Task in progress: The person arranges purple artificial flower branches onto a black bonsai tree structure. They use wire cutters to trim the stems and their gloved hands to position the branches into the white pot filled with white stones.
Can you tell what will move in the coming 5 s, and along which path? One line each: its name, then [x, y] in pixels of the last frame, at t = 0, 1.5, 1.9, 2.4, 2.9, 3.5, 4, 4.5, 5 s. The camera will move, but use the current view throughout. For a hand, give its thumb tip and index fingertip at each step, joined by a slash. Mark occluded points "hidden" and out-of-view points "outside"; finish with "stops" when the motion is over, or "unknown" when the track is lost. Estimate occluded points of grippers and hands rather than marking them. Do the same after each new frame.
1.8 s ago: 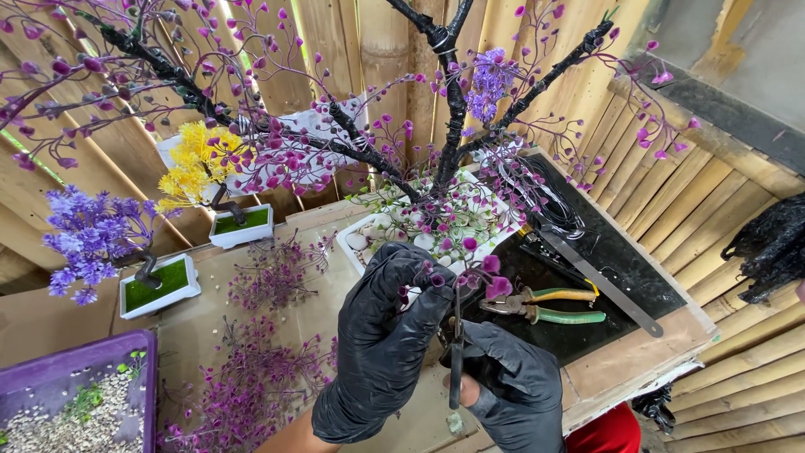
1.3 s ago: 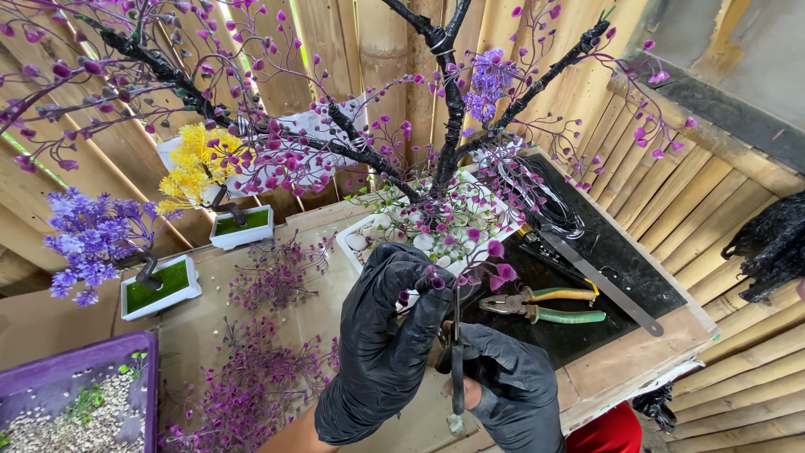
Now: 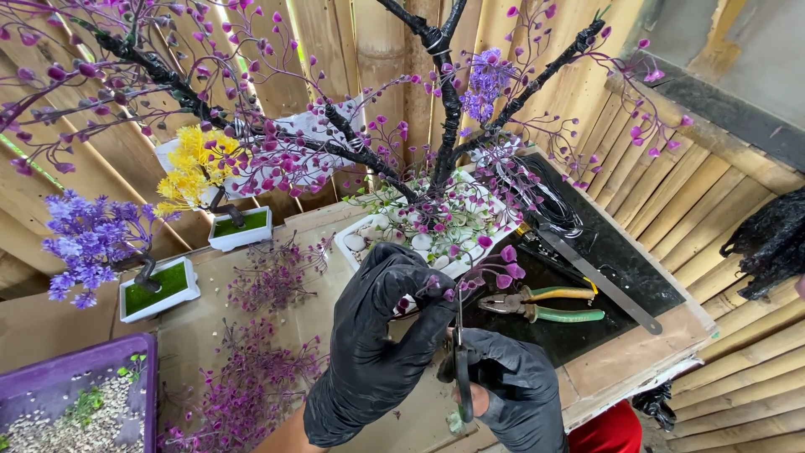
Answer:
green-handled scissors: [459, 346] [467, 354] [468, 354] [606, 398] [573, 380] [582, 366] [581, 363] [537, 317] [473, 326]
purple artificial flower sprig: [478, 271] [484, 289] [483, 287] [489, 290] [506, 308] [508, 327] [509, 326] [455, 277] [430, 246]
left hand: [442, 297]/[437, 284] [440, 303]/[442, 290] [437, 303]/[440, 289] [442, 303]/[437, 292] [454, 327]/[457, 304] [459, 333]/[458, 311] [465, 334]/[463, 315] [421, 298]/[415, 284] [397, 284]/[389, 250]
right hand: [454, 387]/[463, 342] [468, 408]/[458, 348] [466, 405]/[454, 346] [549, 350]/[564, 344] [483, 324]/[514, 292] [489, 325]/[544, 317] [522, 317]/[551, 323] [486, 314]/[494, 286] [445, 335]/[448, 300]

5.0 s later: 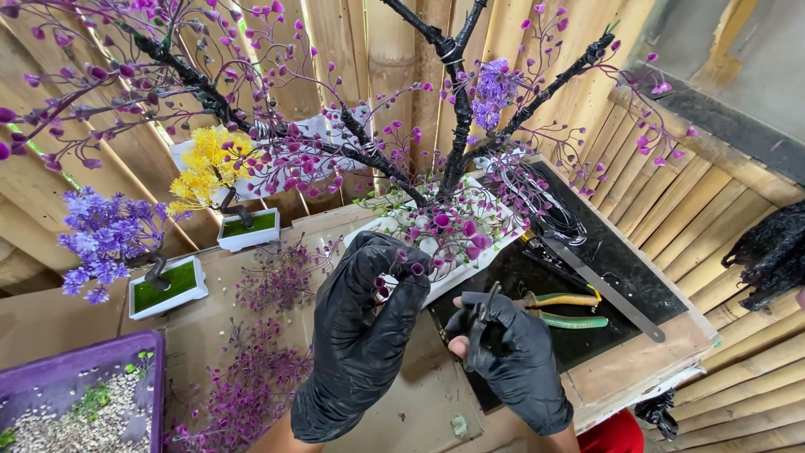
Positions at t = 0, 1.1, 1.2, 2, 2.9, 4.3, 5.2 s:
green-handled scissors: [479, 327] [572, 299] [575, 306] [554, 342] [491, 328] [510, 330] [514, 332]
purple artificial flower sprig: [443, 245] [478, 284] [481, 282] [459, 273] [444, 297] [460, 306] [467, 310]
left hand: [410, 282]/[404, 248] [466, 314]/[455, 280] [469, 311]/[456, 281] [459, 294]/[464, 276] [453, 296]/[455, 290] [454, 308]/[468, 296] [455, 312]/[468, 296]
right hand: [451, 336]/[455, 302] [486, 287]/[528, 268] [488, 287]/[533, 271] [478, 303]/[511, 296] [482, 358]/[489, 292] [500, 338]/[503, 287] [505, 347]/[510, 287]

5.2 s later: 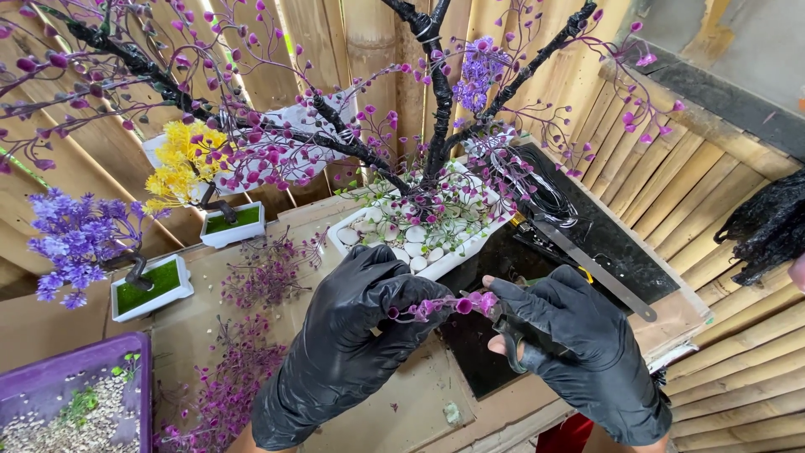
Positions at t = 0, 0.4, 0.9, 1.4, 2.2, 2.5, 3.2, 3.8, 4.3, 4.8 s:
green-handled scissors: [501, 322] [498, 324] [504, 326] [511, 314] [480, 314] [473, 316] [459, 317] [417, 349] [431, 348] [431, 348]
purple artificial flower sprig: [447, 306] [450, 308] [453, 313] [445, 305] [422, 281] [420, 283] [403, 260] [445, 248] [541, 285] [494, 139]
left hand: [434, 308]/[447, 291] [433, 309]/[446, 285] [432, 315]/[447, 292] [436, 308]/[451, 296] [416, 303]/[436, 284] [416, 306]/[431, 292] [402, 284]/[425, 275] [437, 282]/[450, 269] [529, 294]/[533, 274] [460, 202]/[466, 177]
right hand: [493, 338]/[496, 277] [490, 341]/[486, 279] [498, 339]/[490, 283] [495, 338]/[500, 277] [468, 326]/[479, 270] [462, 326]/[473, 270] [451, 344]/[451, 298] [435, 358]/[432, 325] [542, 280]/[548, 271] [598, 161]/[605, 148]

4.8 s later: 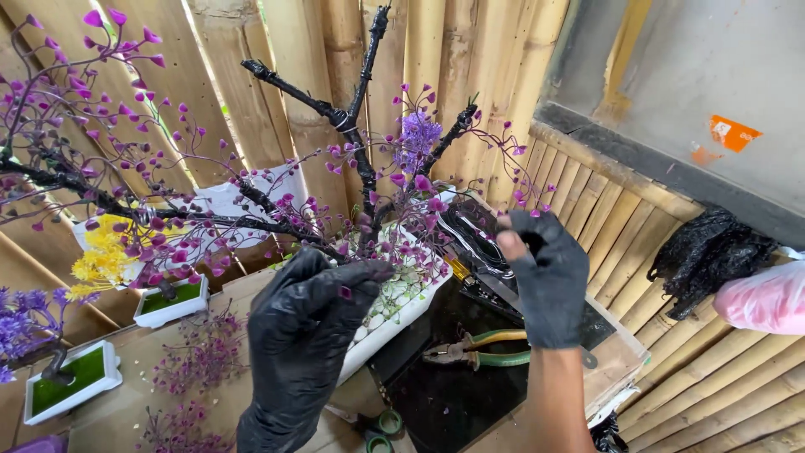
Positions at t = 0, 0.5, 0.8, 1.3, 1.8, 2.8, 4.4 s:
purple artificial flower sprig: [396, 226] [189, 210] [213, 220] [242, 234] [244, 231] [419, 323] [376, 91]
left hand: [370, 285]/[373, 263] [306, 272]/[298, 257] [320, 270]/[317, 255] [333, 275]/[326, 263] [327, 278]/[320, 258] [419, 330]/[423, 310] [448, 136]/[433, 123]
right hand: [502, 234]/[508, 221] [528, 137]/[527, 121] [506, 74]/[501, 49] [441, 142]/[444, 127] [441, 135]/[429, 114] [415, 322]/[430, 309] [543, 85]/[538, 82]

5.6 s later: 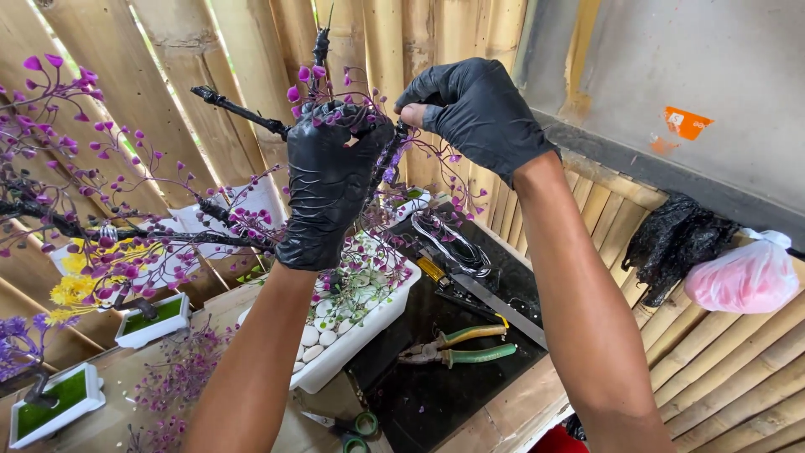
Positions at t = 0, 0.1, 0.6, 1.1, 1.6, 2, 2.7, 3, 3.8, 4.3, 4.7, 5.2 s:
purple artificial flower sprig: [333, 101] [334, 101] [359, 114] [366, 125] [351, 121] [357, 133] stops
purple artificial flower sprig: hidden hidden hidden hidden hidden hidden hidden hidden [176, 383] [136, 420] [139, 440] [136, 435]
left hand: [383, 117]/[382, 130] [385, 119]/[383, 132] [394, 124]/[385, 124] [395, 129]/[391, 131] [390, 136]/[375, 132] [341, 180]/[313, 155] outside/[209, 432] outside/[191, 438] outside/[204, 448] outside/[179, 425] outside outside/[98, 451]
right hand: [402, 110]/[399, 106] [402, 110]/[400, 106] [402, 109]/[402, 105] [408, 112]/[407, 111] [399, 108]/[398, 104] [421, 83]/[415, 75] outside outside [223, 391]/[207, 371] [187, 411]/[194, 401] [189, 426]/[203, 421] [211, 412]/[221, 405]

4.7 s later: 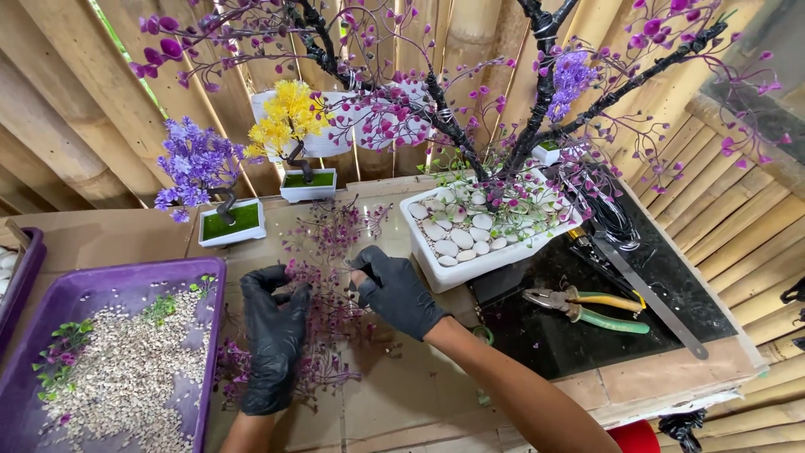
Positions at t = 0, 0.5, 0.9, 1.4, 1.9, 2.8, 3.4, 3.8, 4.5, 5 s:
purple artificial flower sprig: [314, 267] [310, 262] [328, 274] [425, 276] [630, 304] outside outside outside outside outside
left hand: [305, 284]/[282, 273] [284, 276]/[279, 263] [332, 289]/[326, 263] [429, 300]/[432, 281] [621, 306]/[614, 290] [729, 132]/[742, 73] [669, 178]/[688, 83] [677, 168]/[702, 76] [703, 108]/[734, 20] [668, 148]/[717, 65]
right hand: [354, 272]/[359, 273] [371, 268]/[376, 266] [370, 285]/[375, 284] [439, 306]/[449, 291] [604, 312]/[602, 286] [760, 13]/[771, 17] [732, 14]/[744, 13] [725, 16]/[731, 18] [716, 23]/[729, 26] [709, 34]/[722, 35]

